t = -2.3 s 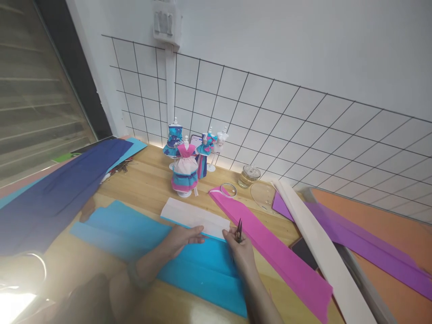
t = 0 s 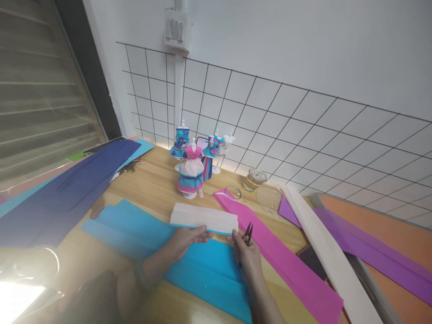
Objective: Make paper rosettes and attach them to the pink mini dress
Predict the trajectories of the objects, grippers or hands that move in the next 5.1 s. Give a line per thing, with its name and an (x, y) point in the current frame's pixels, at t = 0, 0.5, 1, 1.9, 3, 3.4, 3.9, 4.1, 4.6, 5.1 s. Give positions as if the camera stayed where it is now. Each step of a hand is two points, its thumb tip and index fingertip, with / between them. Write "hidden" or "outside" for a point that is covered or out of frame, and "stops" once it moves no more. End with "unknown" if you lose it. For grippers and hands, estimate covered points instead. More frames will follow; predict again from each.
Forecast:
white paper strip with blue edge: (205, 220) (206, 219) (204, 214) (210, 273) (211, 270) (211, 270) (211, 269) (211, 269) (212, 244) (210, 241)
yellow and black thread snips: (248, 236) (247, 236) (247, 239) (245, 244) (245, 244) (245, 244) (245, 244) (245, 244) (229, 235) (235, 230)
left hand: (207, 226)/(209, 228) (206, 225)/(208, 226) (200, 216)/(200, 217) (216, 256)/(219, 262) (216, 261)/(217, 270) (216, 260)/(220, 268) (215, 250)/(218, 259) (215, 248)/(217, 258) (209, 230)/(210, 233) (210, 233)/(210, 230)

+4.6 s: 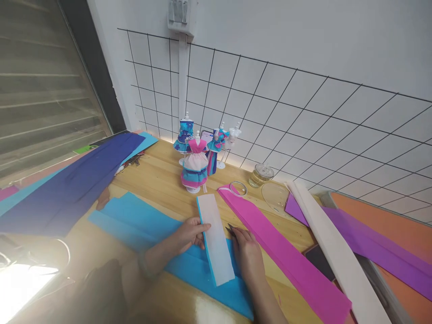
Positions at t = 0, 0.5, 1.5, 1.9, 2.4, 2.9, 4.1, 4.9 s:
yellow and black thread snips: (233, 232) (239, 227) (242, 236) (239, 239) (239, 239) (240, 236) (244, 232) (247, 235)
left hand: (212, 225)/(213, 228) (213, 229)/(214, 226) (216, 238)/(219, 228) (217, 242)/(220, 231) (217, 241)/(219, 230) (215, 238)/(218, 229) (215, 236)/(220, 226) (216, 235)/(214, 211)
right hand: (234, 237)/(230, 229) (242, 231)/(239, 222) (230, 236)/(227, 231) (224, 239)/(225, 245) (225, 238)/(229, 246) (232, 233)/(231, 245) (241, 234)/(243, 226) (229, 238)/(235, 216)

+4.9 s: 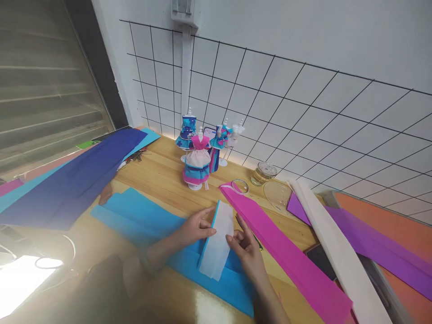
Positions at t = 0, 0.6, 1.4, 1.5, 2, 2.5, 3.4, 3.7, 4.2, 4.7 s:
white paper strip with blue edge: (217, 240) (219, 240) (223, 241) (226, 240) (225, 240) (229, 236) (229, 237) (230, 268) (220, 298) (211, 301)
left hand: (217, 232)/(215, 208) (217, 233)/(221, 227) (216, 226)/(219, 218) (218, 227)/(220, 228) (223, 237)/(214, 248) (221, 231)/(214, 242) (223, 242)/(214, 246) (222, 267)/(211, 271) (209, 284)/(209, 290) (200, 286)/(202, 290)
right hand: (231, 235)/(237, 214) (227, 240)/(226, 227) (229, 236)/(224, 228) (233, 233)/(228, 225) (230, 232)/(226, 228) (228, 234)/(229, 228) (234, 231)/(235, 221) (241, 238)/(235, 227) (232, 273)/(223, 270) (230, 278)/(229, 279)

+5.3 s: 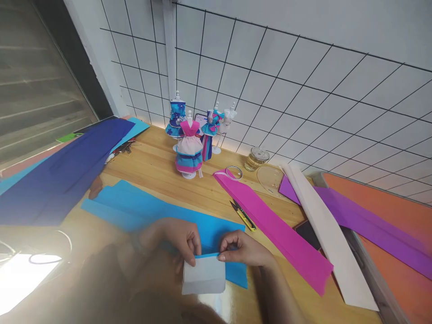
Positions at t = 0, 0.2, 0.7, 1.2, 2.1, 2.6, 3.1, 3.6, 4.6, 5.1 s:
white paper strip with blue edge: (204, 274) (205, 272) (205, 265) (205, 263) (204, 258) (205, 238) (207, 233) (207, 227) (209, 220) (209, 219)
left hand: (194, 266)/(198, 270) (194, 266)/(198, 267) (195, 260)/(200, 263) (195, 259)/(202, 261) (202, 240)/(200, 241) (206, 221)/(201, 225) (206, 216)/(201, 221) (205, 211)/(205, 215) (205, 210)/(205, 213) (204, 208)/(205, 214)
right hand: (220, 260)/(222, 260) (220, 257)/(223, 253) (221, 255)/(220, 243) (222, 252)/(221, 242) (225, 259)/(226, 257) (223, 247)/(225, 249) (222, 243)/(225, 244) (224, 231)/(226, 234) (228, 225)/(230, 221) (228, 224)/(230, 221)

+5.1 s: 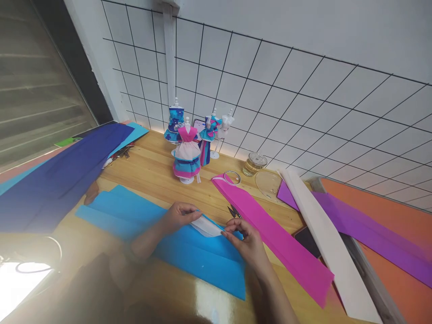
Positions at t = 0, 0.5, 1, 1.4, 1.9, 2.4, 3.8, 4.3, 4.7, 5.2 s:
white paper strip with blue edge: (206, 226) (205, 225) (203, 230) (208, 239) (210, 232) (212, 247) (215, 231) (217, 219) (221, 218) (220, 218)
left hand: (201, 214)/(201, 220) (201, 210)/(200, 217) (202, 208)/(198, 216) (207, 216)/(206, 224) (208, 225)/(210, 211) (210, 240)/(215, 221) (218, 247)/(216, 242) (212, 226)/(208, 229) (209, 219)/(207, 224) (213, 231)/(213, 219)
right hand: (225, 232)/(227, 227) (223, 231)/(225, 224) (225, 226)/(224, 222) (215, 230)/(215, 237) (219, 227)/(217, 232) (216, 228)/(215, 231) (229, 218)/(228, 219) (229, 217)/(230, 216) (219, 224)/(223, 218) (220, 222)/(224, 214)

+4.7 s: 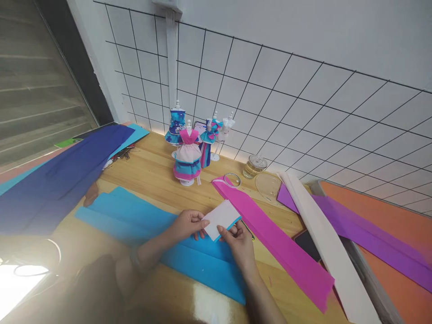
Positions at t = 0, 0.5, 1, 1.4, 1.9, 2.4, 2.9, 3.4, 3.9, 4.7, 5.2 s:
left hand: (210, 221)/(207, 227) (214, 234)/(214, 222) (209, 219)/(208, 219) (207, 217)/(203, 219) (204, 213)/(203, 218) (208, 221)/(210, 220) (208, 224)/(209, 222) (208, 221)/(209, 220) (211, 228)/(211, 215) (209, 216)/(211, 215) (208, 218)/(209, 221)
right hand: (220, 226)/(224, 221) (221, 225)/(225, 217) (221, 225)/(226, 219) (227, 222)/(229, 218) (228, 222)/(227, 220) (229, 222)/(228, 222) (230, 222)/(228, 223) (231, 221)/(227, 219) (224, 224)/(225, 217) (225, 224)/(224, 218) (233, 220)/(232, 217)

